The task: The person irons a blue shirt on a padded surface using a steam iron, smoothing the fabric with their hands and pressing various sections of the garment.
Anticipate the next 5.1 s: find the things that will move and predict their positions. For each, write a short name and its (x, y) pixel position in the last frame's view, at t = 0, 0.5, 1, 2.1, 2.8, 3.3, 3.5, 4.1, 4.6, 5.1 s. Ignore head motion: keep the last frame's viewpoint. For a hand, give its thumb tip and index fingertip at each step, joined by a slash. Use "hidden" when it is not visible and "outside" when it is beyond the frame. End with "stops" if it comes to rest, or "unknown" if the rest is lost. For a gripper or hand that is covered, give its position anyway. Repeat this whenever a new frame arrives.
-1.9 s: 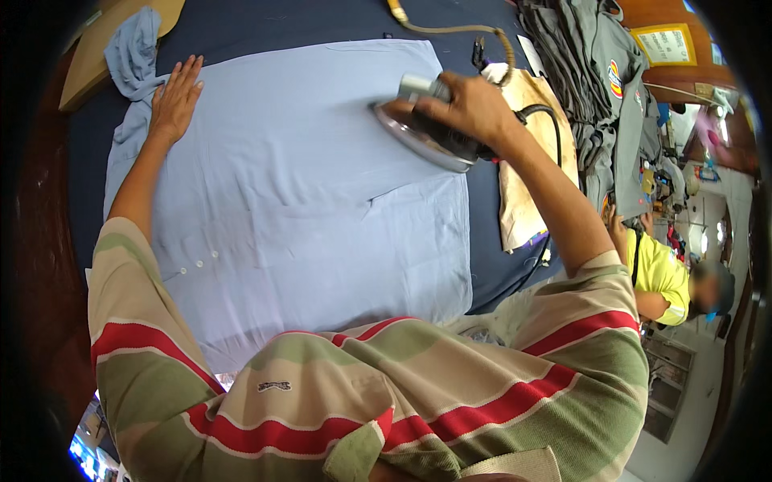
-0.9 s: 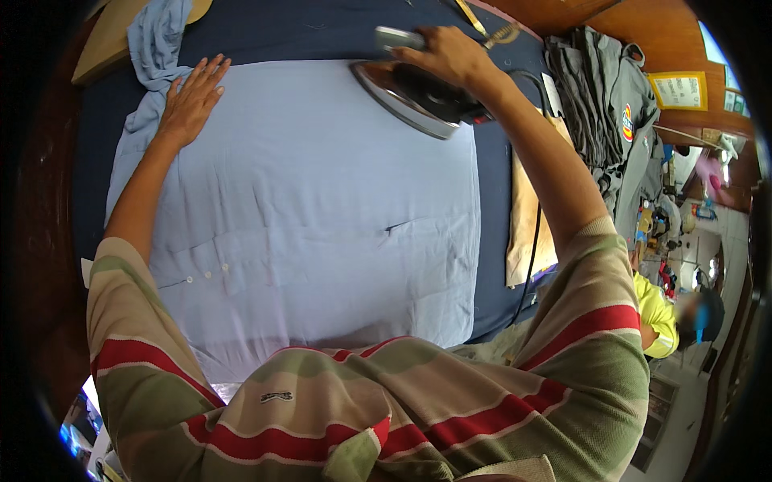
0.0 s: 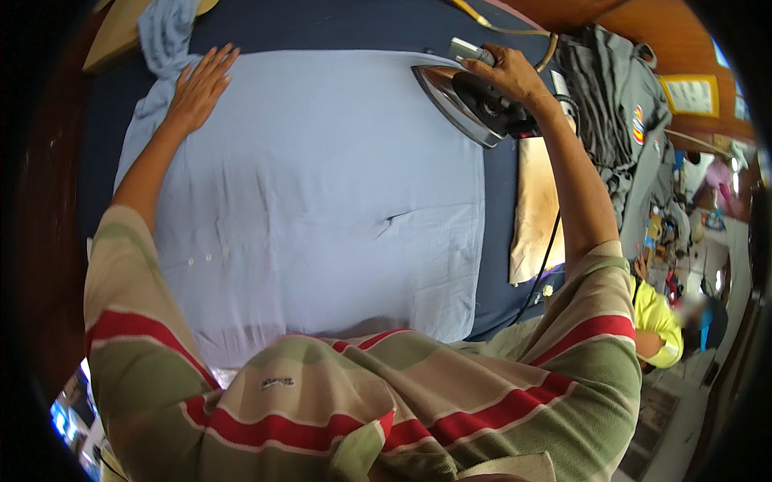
steam iron: (475, 100) (283, 191) (264, 126) (233, 139) (163, 162) (193, 209) (171, 203) (304, 193) (179, 187) (186, 210)
light blue buttoned shirt: (316, 202) (316, 202) (309, 208) (295, 216) (295, 217) (298, 214) stops
left hand: (224, 76)/(234, 52) (236, 74)/(243, 47) (150, 116)/(144, 111) (151, 120)/(143, 110) (132, 188)/(122, 178) (128, 181)/(122, 173) (127, 175)/(122, 168) (158, 227)/(150, 226) (155, 233)/(155, 236) (157, 235)/(157, 237)
right hand: (463, 60)/(479, 54) (264, 194)/(271, 157) (230, 110)/(241, 79) (204, 129)/(223, 95) (129, 166)/(149, 124) (180, 216)/(181, 181) (140, 221)/(146, 185) (283, 189)/(281, 157) (133, 199)/(152, 159) (140, 219)/(155, 177)

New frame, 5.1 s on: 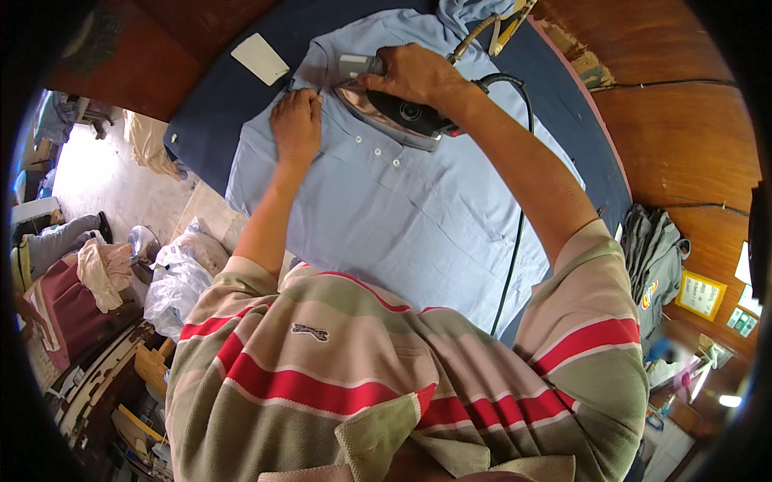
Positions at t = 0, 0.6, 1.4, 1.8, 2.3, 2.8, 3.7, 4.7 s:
steam iron: (393, 108) (463, 180) (565, 228) (563, 217) (558, 241) (548, 248) (541, 249) (593, 242)
left hand: (320, 97)/(314, 99) (314, 93)/(307, 93) (300, 90)/(292, 85) (493, 291)/(515, 284) (503, 319)/(525, 301) (452, 196)/(463, 192) (440, 211)/(447, 212) (445, 217)/(448, 210)
right hand: (358, 74)/(387, 64) (445, 169)/(460, 147) (568, 198)/(574, 195) (566, 182)/(574, 175) (555, 207)/(565, 197) (545, 224)/(552, 210) (535, 236)/(546, 224) (601, 224)/(616, 216)

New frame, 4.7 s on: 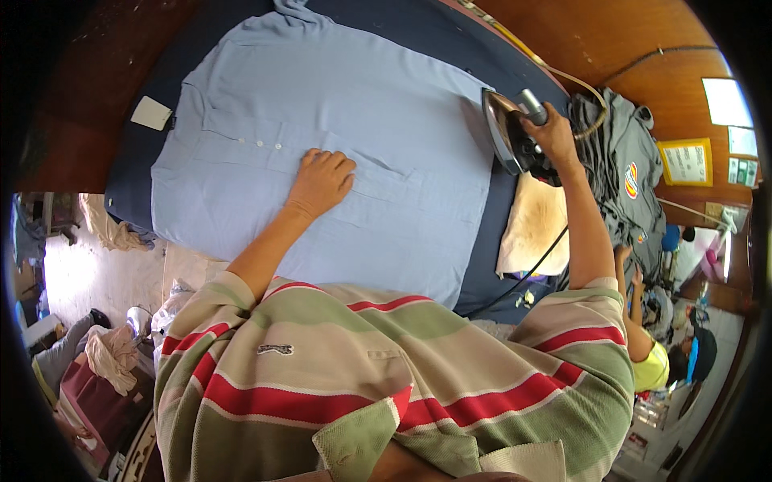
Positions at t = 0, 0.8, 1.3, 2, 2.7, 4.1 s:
steam iron: (519, 136) (557, 206) stops
light blue buttoned shirt: (332, 157) (333, 157) (331, 157) (315, 155) (319, 152) (334, 137)
left hand: (350, 177)/(350, 168) (430, 305)/(436, 300) (226, 93)/(221, 81) (208, 83)/(200, 88) (244, 63)/(247, 46) (334, 39)/(344, 24)
right hand: (524, 118)/(540, 106) (452, 180)/(468, 155) (456, 141)/(465, 125) (267, 29)/(268, 23) (281, 66)/(269, 53) (490, 117)/(500, 104)

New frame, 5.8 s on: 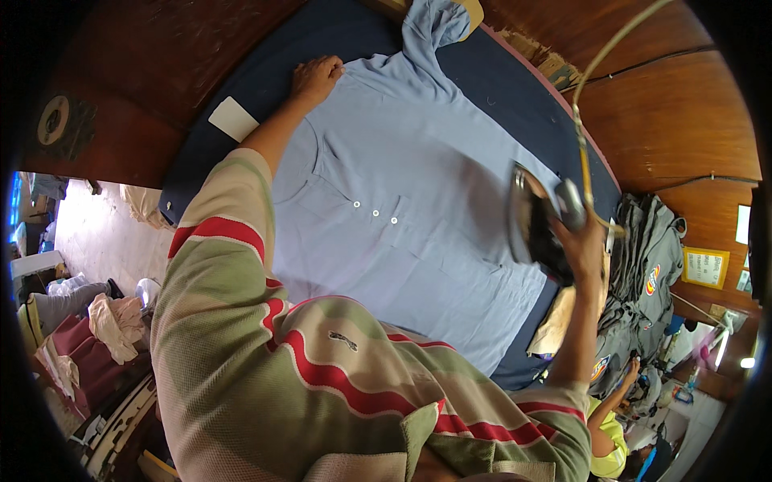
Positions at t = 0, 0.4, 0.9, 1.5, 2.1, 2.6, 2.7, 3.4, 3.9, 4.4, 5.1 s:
steam iron: (540, 227) (382, 116) (372, 108) (338, 95) (310, 105) (293, 118) (291, 124) (260, 153) (259, 153) (320, 146) (340, 141)
light blue buttoned shirt: (410, 217) (412, 217) (408, 220) (393, 220) (382, 218) (392, 229) (393, 228) (398, 225) stops
left hand: (341, 69)/(335, 67) (349, 69)/(346, 66) (342, 68)/(336, 64) (295, 103)/(287, 107) (273, 104)/(270, 101) (239, 201)/(233, 202) (237, 201)/(232, 203) (237, 202)/(232, 205) (236, 203)/(232, 206) (237, 203)/(232, 205) (323, 170)/(315, 169)
right hand: (551, 218)/(576, 199) (390, 91)/(407, 70) (385, 91)/(400, 71) (333, 68)/(361, 57) (308, 86)/(332, 69) (291, 100)/(311, 77) (295, 104)/(314, 79) (292, 168)/(280, 141) (291, 166)/(281, 141) (370, 146)/(382, 124) (357, 125)/(378, 109)

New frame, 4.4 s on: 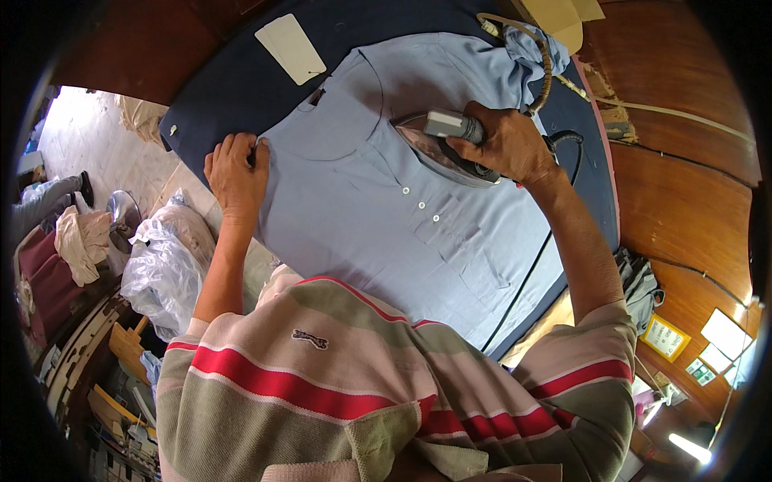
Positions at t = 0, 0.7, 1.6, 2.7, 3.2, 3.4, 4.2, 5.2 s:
steam iron: (449, 146) (456, 138) (466, 116) (413, 84) (445, 98) (463, 150) (567, 320) (554, 330)
left hand: (261, 142)/(253, 144) (375, 135)/(367, 131) (368, 137)/(361, 135) (371, 138)/(366, 135) (377, 133)/(371, 130) (376, 129)/(372, 126) (452, 213)/(450, 192) (436, 226)/(434, 201)
right hand: (451, 137)/(465, 116) (445, 108)/(465, 97) (460, 69)/(481, 72) (386, 42)/(416, 30) (441, 46)/(466, 37) (463, 109)/(482, 95) (579, 307)/(592, 299) (577, 317)/(596, 315)

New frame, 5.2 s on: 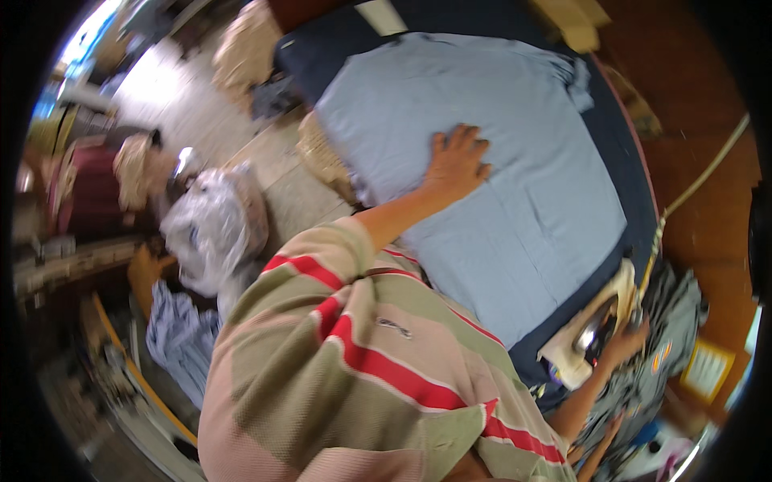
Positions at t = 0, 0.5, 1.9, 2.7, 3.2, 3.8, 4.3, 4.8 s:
light blue buttoned shirt: (482, 181) (482, 186) (492, 173) (493, 167) (493, 169) (495, 170) (495, 170) (495, 160)
left hand: (486, 168)/(485, 145) (466, 48)/(469, 37) (353, 105)/(345, 95) (396, 51)/(387, 43) (461, 63)/(454, 53) (454, 68)/(463, 52) (433, 80)/(442, 55) (388, 49)/(379, 45)
right hand: (624, 318)/(644, 315) (592, 216)/(595, 212) (537, 328)/(538, 337) (576, 249)/(591, 245) unknown

